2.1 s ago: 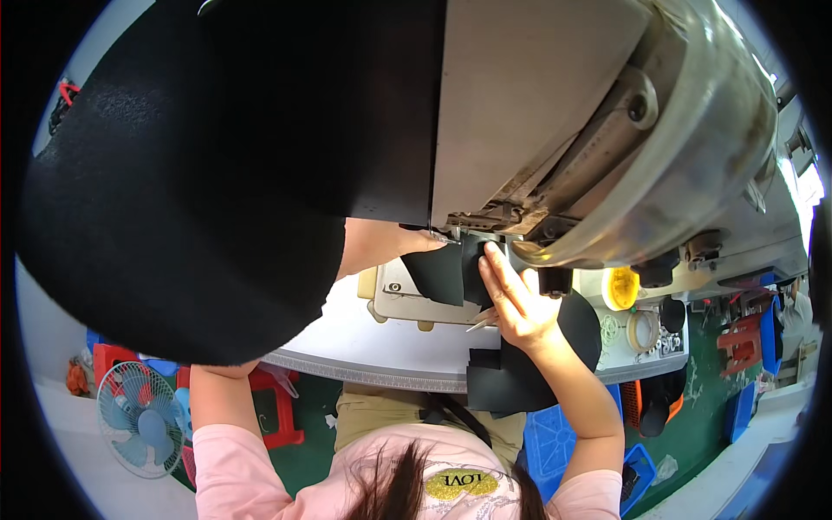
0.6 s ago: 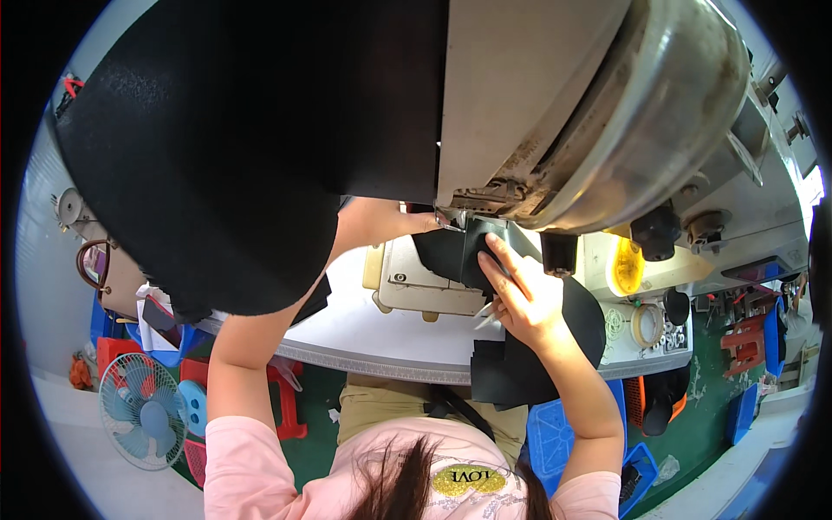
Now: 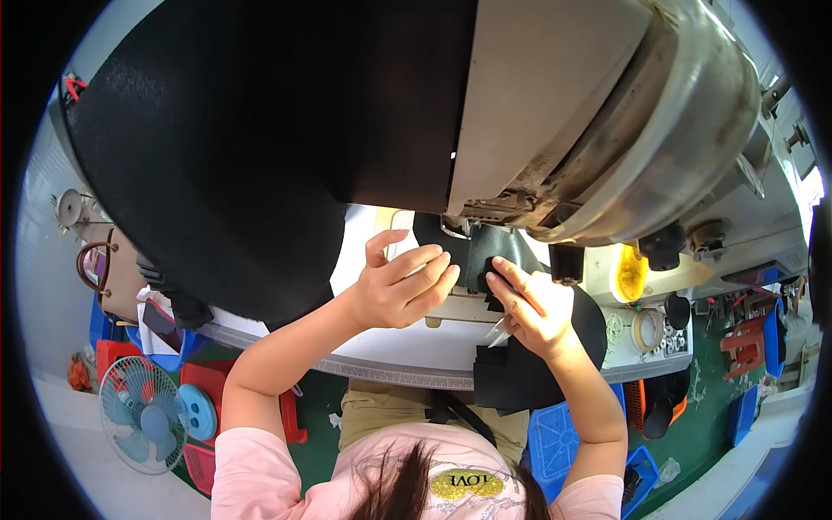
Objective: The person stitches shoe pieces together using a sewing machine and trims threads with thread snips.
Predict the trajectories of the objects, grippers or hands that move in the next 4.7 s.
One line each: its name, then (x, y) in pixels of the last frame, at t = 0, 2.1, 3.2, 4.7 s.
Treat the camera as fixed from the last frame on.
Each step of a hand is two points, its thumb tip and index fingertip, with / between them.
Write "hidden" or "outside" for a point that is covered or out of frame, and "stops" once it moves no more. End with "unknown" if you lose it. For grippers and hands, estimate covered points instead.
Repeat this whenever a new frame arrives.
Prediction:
thread snips: (499, 331) (546, 273) (577, 288) hidden
black shoe upper with heel piece: (494, 255) (164, 140) (165, 258) (165, 258)
black shoe upper: (553, 357) (538, 329) (541, 347) (512, 288)
small black heel piece: hidden (276, 332) (302, 300) (428, 272)
right hand: (505, 312)/(492, 277) (542, 281)/(551, 279) (553, 282)/(556, 275) (513, 243)/(520, 231)

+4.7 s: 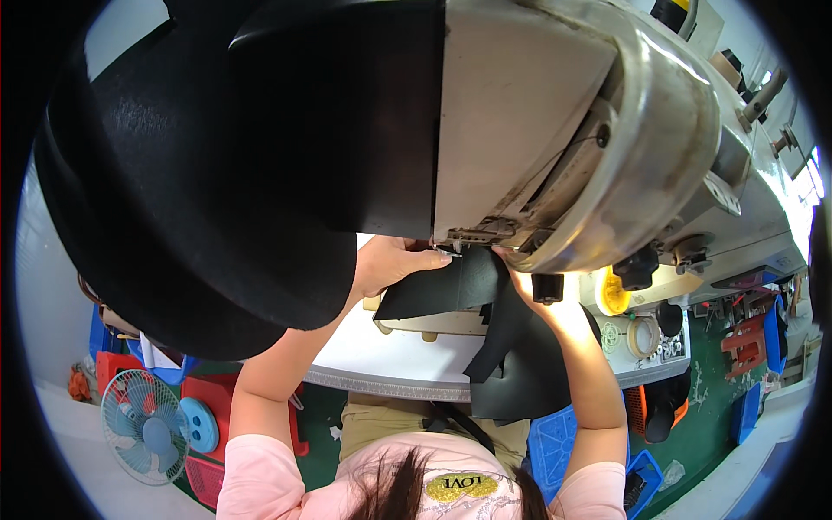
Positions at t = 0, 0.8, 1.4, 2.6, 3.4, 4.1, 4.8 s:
thread snips: hidden hidden (470, 332) (489, 335) (498, 320) (485, 329) (488, 343)
black shoe upper: (504, 302) (485, 269) (491, 268) (479, 309) (478, 282) (479, 280) (486, 270)
small black heel piece: (419, 291) (438, 279) (435, 271) (427, 271) (434, 280) stops
left hand: (449, 260)/(448, 235) (453, 322)/(441, 274) (435, 297)/(434, 303) (406, 296)/(416, 290) (443, 257)/(444, 228) (445, 255)/(442, 230) (429, 280)/(428, 252)
right hand: (505, 257)/(511, 244) (471, 299)/(475, 270) (494, 308)/(484, 285) (499, 313)/(485, 283) (490, 306)/(478, 273) (495, 315)/(482, 265) (493, 323)/(482, 291)

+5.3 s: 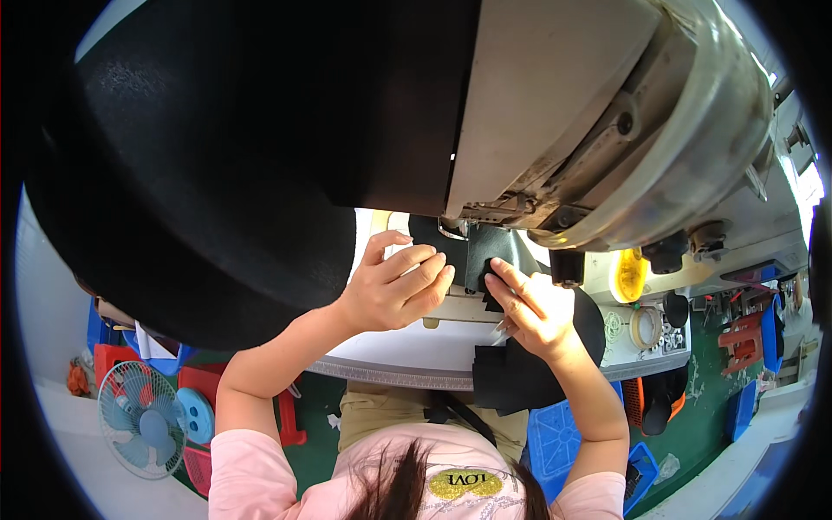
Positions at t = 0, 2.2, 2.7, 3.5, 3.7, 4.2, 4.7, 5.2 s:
thread snips: (501, 333) (544, 283) (547, 317) (565, 328) (553, 292) (537, 258) hidden hidden
black shoe upper: (494, 255) (189, 132) (137, 229) stops
black shoe upper: (553, 356) (537, 338) (549, 342) (516, 364) (512, 350) (508, 313) (508, 299) (508, 296)
small black heel piece: hidden (288, 312) (288, 312) (298, 305) (295, 305) (291, 300) (425, 273) (427, 270)
right hand: (504, 316)/(492, 279) (544, 283)/(549, 278) (545, 315)/(545, 307) (545, 308)/(545, 300) (535, 280)/(532, 269) (523, 252)/(522, 244) (518, 250)/(517, 232) (522, 250)/(514, 234)

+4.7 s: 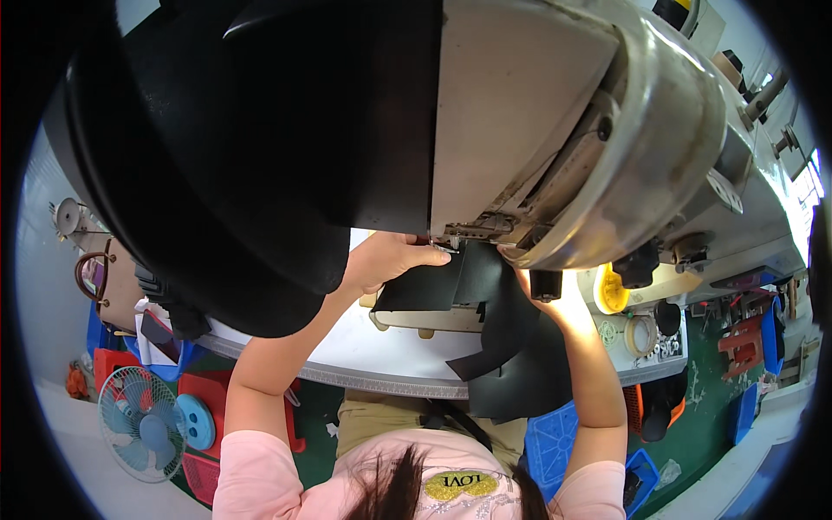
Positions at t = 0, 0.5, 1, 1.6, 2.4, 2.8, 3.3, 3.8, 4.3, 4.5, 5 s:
thread snips: hidden hidden hidden (506, 340) hidden hidden hidden hidden hidden (539, 374) (491, 443)
black shoe upper: (503, 309) (503, 307) (502, 303) (488, 280) (512, 306) (501, 298) (501, 298) (524, 328) (552, 348) stops
small black heel piece: (419, 285) (421, 282) (421, 281) (432, 276) (421, 282) (423, 285) (414, 290) (375, 287) (340, 295) stops
left hand: (447, 247)/(449, 237) (442, 247)/(442, 248) (441, 245)/(442, 240) (445, 283)/(432, 236) (439, 254)/(439, 251) (451, 260)/(447, 253) (425, 243)/(425, 252) (404, 245)/(400, 253) (477, 235)/(467, 215) (459, 222)/(460, 217) (435, 359)/(447, 350)
right hand: (514, 261)/(513, 244) (517, 261)/(509, 245) (513, 255)/(510, 239) (478, 313)/(494, 286) (564, 300)/(570, 291) (786, 294)/(790, 291) (755, 306)/(757, 293) (561, 291)/(568, 283) (570, 283)/(568, 274) (504, 320)/(514, 292) (468, 362)/(479, 365)

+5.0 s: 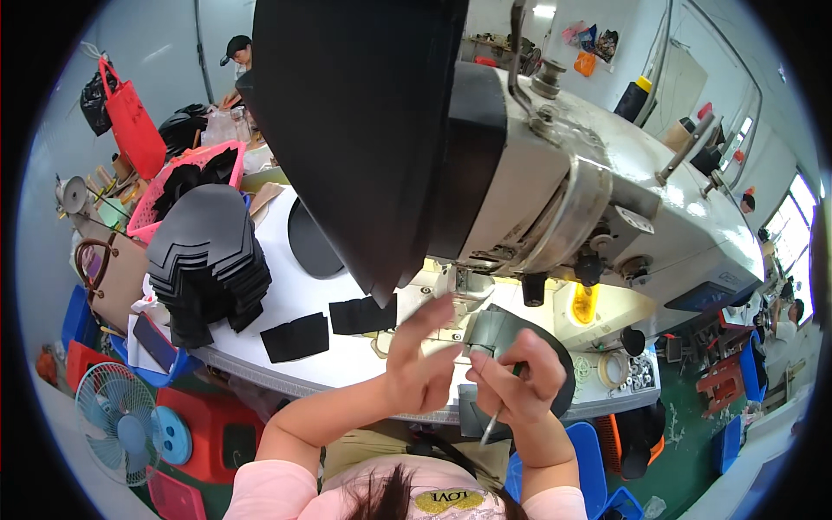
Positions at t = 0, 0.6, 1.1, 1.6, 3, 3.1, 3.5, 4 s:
thread snips: (493, 422) (488, 374) (508, 377) (490, 365) (512, 319) (498, 317) (480, 301) (497, 338)
left hand: (446, 358)/(459, 345) (473, 255)/(416, 186) (476, 366)/(493, 353) (441, 356)/(451, 348) (447, 275)/(451, 272) (449, 277)/(450, 273) (447, 277)/(449, 267) (460, 315)/(463, 305)
right hand: (472, 359)/(483, 355) (459, 319)/(457, 322) (486, 381)/(482, 388) (472, 364)/(486, 354) (478, 294)/(474, 280) (469, 286)/(467, 275) (457, 273)/(463, 271) (472, 316)/(472, 313)

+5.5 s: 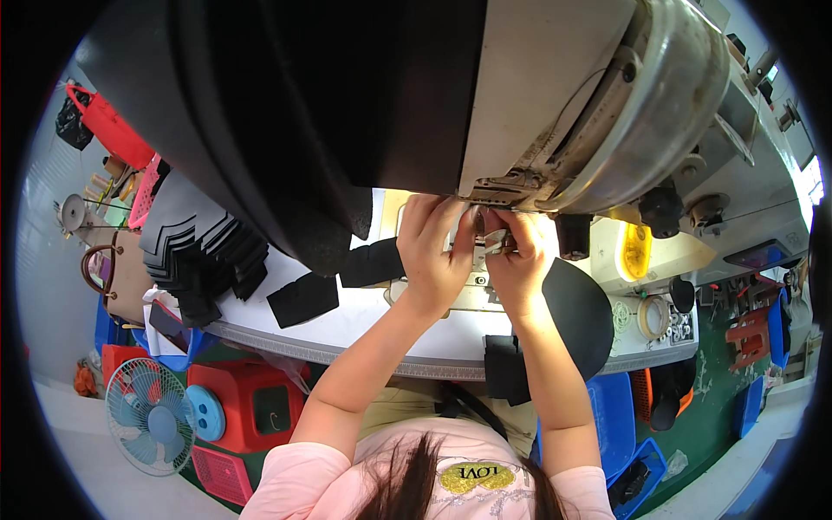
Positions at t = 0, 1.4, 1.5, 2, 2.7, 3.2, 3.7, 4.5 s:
thread snips: (501, 243) (526, 269) (526, 269) (527, 269) (516, 256) (511, 257) (489, 245) hidden
left hand: (466, 210)/(468, 202) (469, 219)/(466, 215) (469, 219)/(466, 215) (469, 218)/(469, 213) (467, 219)/(466, 214) (469, 218)/(469, 211) (470, 217)/(471, 209) (420, 265)/(420, 244)
right hand: (488, 217)/(493, 209) (502, 246)/(495, 231) (502, 247)/(496, 231) (503, 244)/(495, 230) (503, 223)/(503, 218) (503, 222)/(503, 214) (489, 223)/(490, 214) unknown

